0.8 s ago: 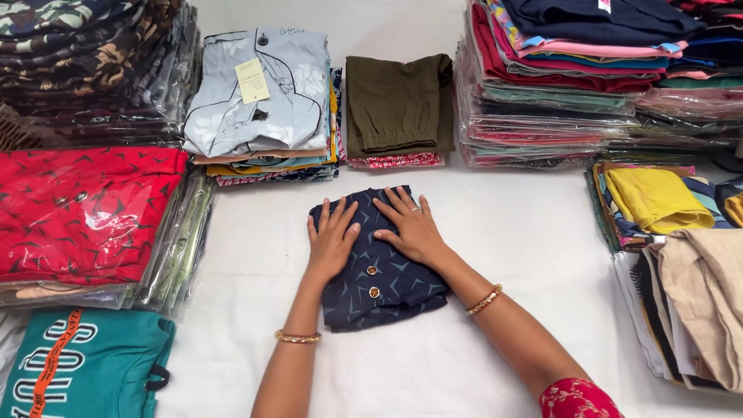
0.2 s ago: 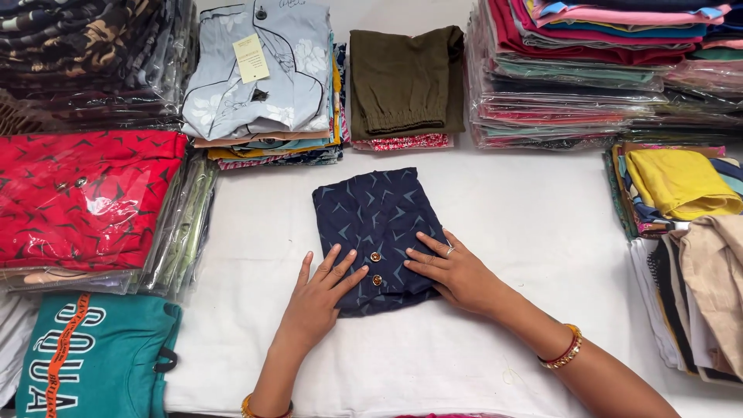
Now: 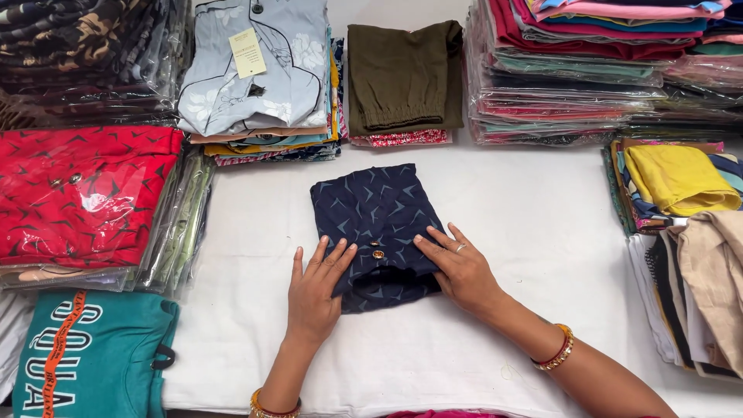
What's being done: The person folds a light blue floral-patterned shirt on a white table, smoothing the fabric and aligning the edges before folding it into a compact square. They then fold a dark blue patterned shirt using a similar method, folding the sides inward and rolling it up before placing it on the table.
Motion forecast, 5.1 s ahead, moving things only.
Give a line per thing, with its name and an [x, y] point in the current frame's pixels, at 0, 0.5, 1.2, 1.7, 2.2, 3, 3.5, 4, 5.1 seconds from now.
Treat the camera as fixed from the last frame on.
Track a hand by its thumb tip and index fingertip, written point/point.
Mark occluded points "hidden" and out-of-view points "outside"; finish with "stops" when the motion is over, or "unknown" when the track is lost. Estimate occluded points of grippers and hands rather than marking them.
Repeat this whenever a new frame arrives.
dark blue patterned shirt: [376, 238] [378, 239] [380, 253] [373, 239] [376, 240] [381, 240] stops
left hand: [336, 282]/[358, 249] [365, 351]/[365, 295] [381, 219]/[367, 191] [386, 252]/[377, 213] [369, 315]/[381, 266] [371, 347]/[376, 294] [416, 308]/[436, 267] [403, 277]/[431, 265] [381, 259]/[386, 249]
right hand: [433, 270]/[414, 243] [425, 329]/[416, 283] [375, 226]/[374, 192] [397, 249]/[397, 212] [424, 311]/[392, 266] [433, 321]/[418, 284] [460, 273]/[450, 250] [451, 277]/[447, 254] [428, 255]/[430, 242]

